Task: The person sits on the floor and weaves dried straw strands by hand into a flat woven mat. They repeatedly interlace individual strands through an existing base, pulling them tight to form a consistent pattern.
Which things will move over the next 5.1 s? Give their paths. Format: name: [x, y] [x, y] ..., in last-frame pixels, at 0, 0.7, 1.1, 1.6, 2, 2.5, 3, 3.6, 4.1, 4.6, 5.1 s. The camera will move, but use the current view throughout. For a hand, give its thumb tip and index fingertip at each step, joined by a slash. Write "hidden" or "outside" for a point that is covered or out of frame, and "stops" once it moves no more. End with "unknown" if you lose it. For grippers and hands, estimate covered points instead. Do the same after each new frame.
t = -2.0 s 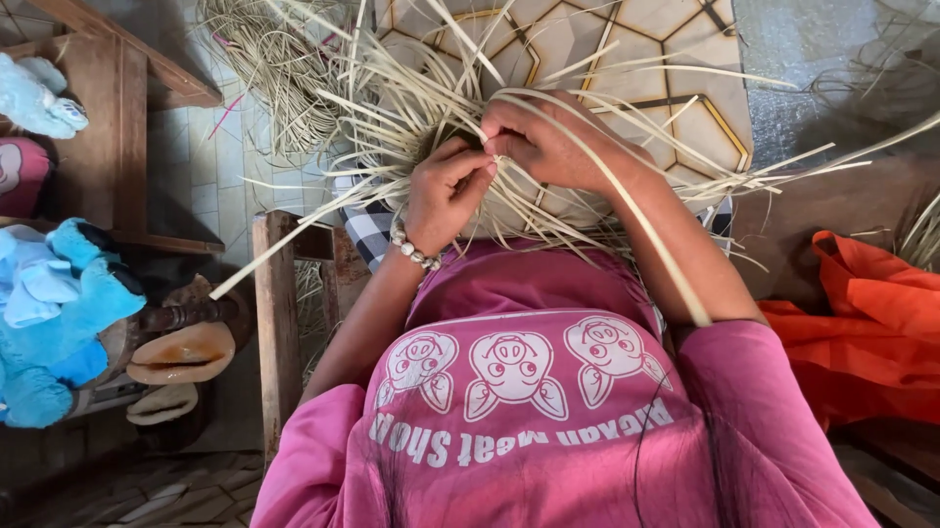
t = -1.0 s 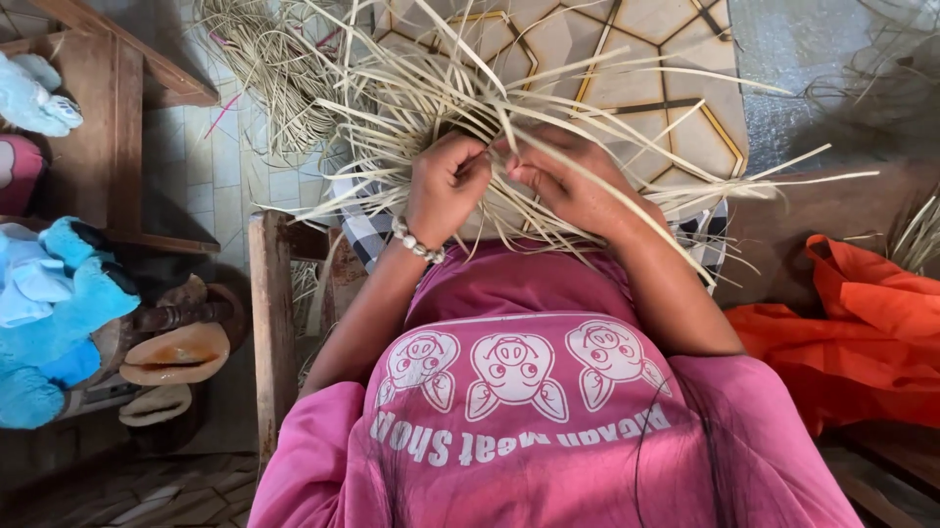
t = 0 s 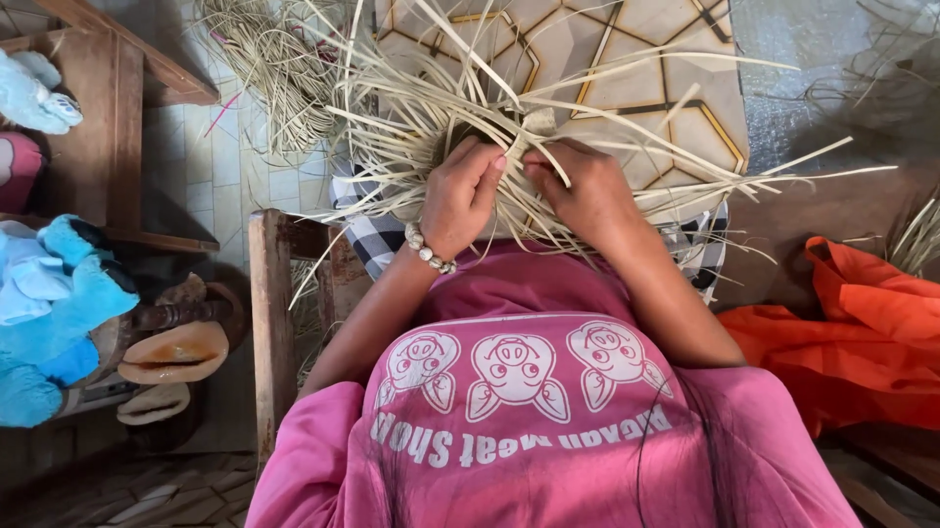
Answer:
left hand: [500, 156]/[508, 161] [506, 157]/[502, 154] [503, 155]/[499, 160] [494, 154]/[503, 143] [508, 145]/[511, 148] [505, 150]/[501, 162] [515, 157]/[514, 158] [508, 149]/[503, 142] [511, 149]/[513, 147] [509, 156]/[506, 157] [522, 163]/[511, 165]
right hand: [528, 167]/[527, 159] [502, 154]/[492, 141] [507, 143]/[506, 138] [525, 183]/[522, 175] [528, 191]/[524, 165] [531, 162]/[518, 167] [507, 128]/[502, 109] [509, 144]/[517, 135] [542, 177]/[549, 157] [523, 166]/[540, 156] [527, 151]/[510, 140]

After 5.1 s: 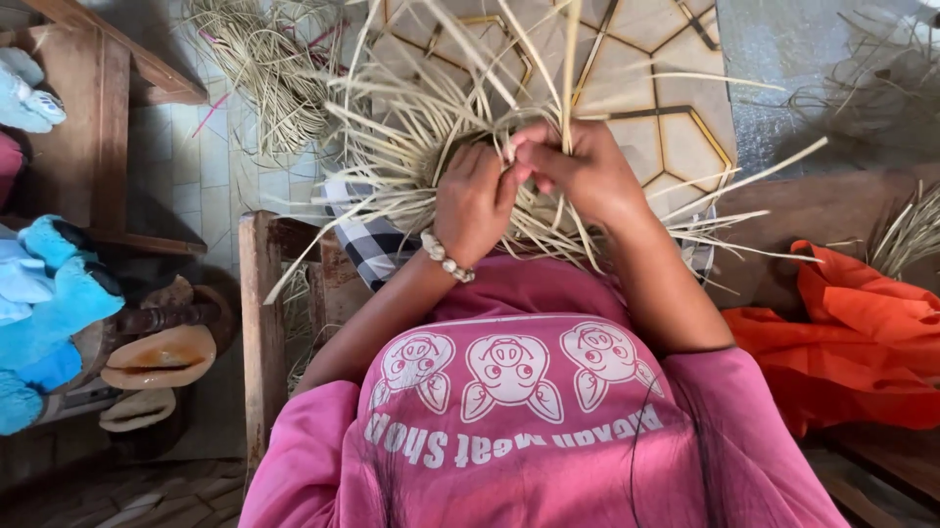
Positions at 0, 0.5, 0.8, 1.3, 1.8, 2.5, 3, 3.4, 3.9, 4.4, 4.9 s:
partly woven straw piece with loose strands: [488, 150] [482, 146] [482, 143] [479, 143] [490, 144] [497, 141] [498, 132] [489, 128] [479, 135] stops
left hand: [518, 166]/[507, 168] [504, 139]/[501, 130] [512, 152]/[501, 142] [503, 141]/[501, 148] [518, 140]/[505, 153] [531, 141]/[519, 143] [520, 127]/[493, 146] [519, 132]/[505, 144] [508, 135]/[511, 132] [516, 149]/[506, 145] [499, 129]/[506, 120]
right hand: [524, 154]/[507, 142] [522, 145]/[514, 135] [511, 139]/[516, 127] [525, 189]/[526, 173] [534, 173]/[549, 168] [559, 126]/[553, 116] [537, 128]/[568, 107] [524, 128]/[538, 119] [519, 140]/[528, 126] [509, 125]/[527, 123] [523, 166]/[535, 161]

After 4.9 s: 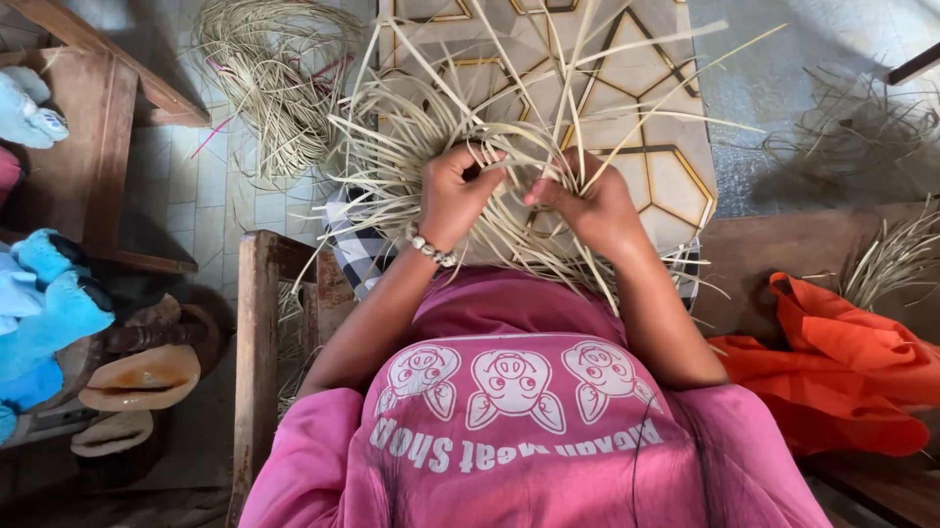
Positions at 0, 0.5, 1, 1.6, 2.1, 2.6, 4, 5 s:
partly woven straw piece with loose strands: [479, 164] [481, 166] [485, 166] [472, 155] [473, 133] [461, 141] [468, 165] [449, 156]
left hand: [499, 160]/[506, 152] [508, 174]/[509, 162] [506, 175]/[511, 159] [525, 152]/[508, 160] [527, 135]/[520, 130] [507, 150]/[502, 141] [437, 40]/[435, 47] [442, 162]/[450, 172]
right hand: [523, 194]/[533, 189] [535, 186]/[546, 180] [522, 179]/[541, 191] [624, 173]/[697, 89] [580, 383]/[515, 321] [543, 301]/[499, 281] [504, 193]/[519, 199] [480, 159]/[463, 105]

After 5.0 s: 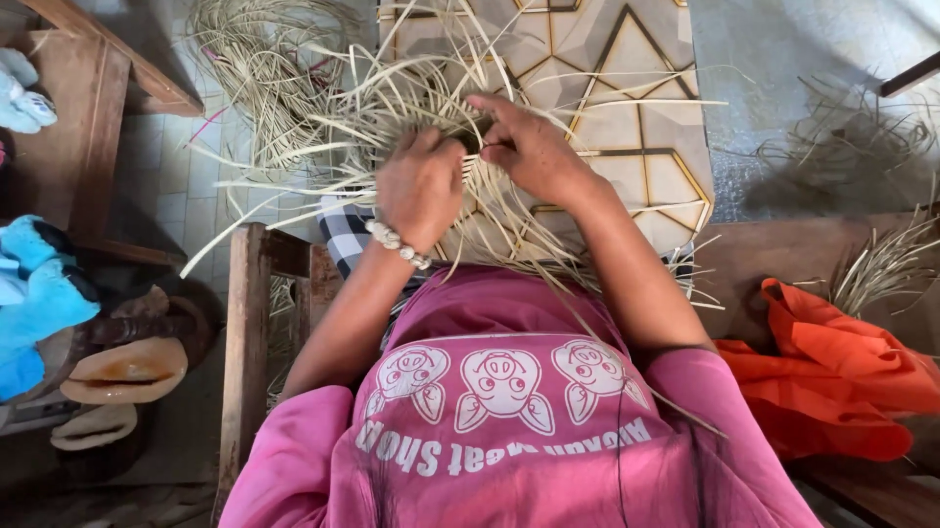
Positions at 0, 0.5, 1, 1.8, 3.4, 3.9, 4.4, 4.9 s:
partly woven straw piece with loose strands: [452, 150] [442, 150] [445, 168] [452, 173] [458, 183] [445, 167] [448, 162] [451, 159]
left hand: [445, 155]/[454, 166] [481, 159]/[461, 149] [468, 150]/[459, 150] [463, 162]/[466, 179] [509, 197]/[500, 208] [474, 154]/[474, 151] [483, 156]/[485, 152] [498, 143]/[496, 152]
right hand: [484, 154]/[469, 98] [492, 145]/[465, 106] [475, 206]/[472, 180] [504, 166]/[499, 163] [440, 59]/[450, 67] [464, 97]/[462, 101] [476, 120]/[473, 133] [406, 213]/[399, 216]

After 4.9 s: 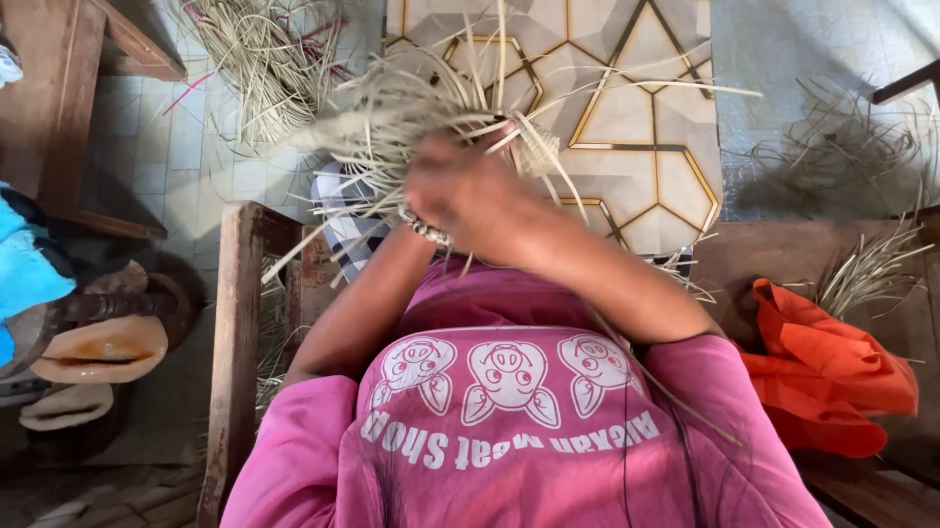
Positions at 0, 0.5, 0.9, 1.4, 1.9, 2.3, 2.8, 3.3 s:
partly woven straw piece with loose strands: [473, 147] [473, 159] [470, 158] [456, 175] [439, 189] [436, 182] [441, 186] [451, 178]
left hand: [520, 132]/[516, 141] [486, 131]/[484, 156] [480, 156]/[470, 159] [463, 187]/[460, 179] [435, 178]/[441, 179] [440, 198]/[426, 196] [452, 203]/[455, 201] [462, 194]/[464, 192]
right hand: [425, 202]/[418, 205] [367, 311]/[373, 300] [423, 234]/[435, 234] [374, 307]/[367, 297] [493, 206]/[472, 146] [481, 187]/[465, 138] [467, 199]/[469, 149] [537, 194]/[516, 191]

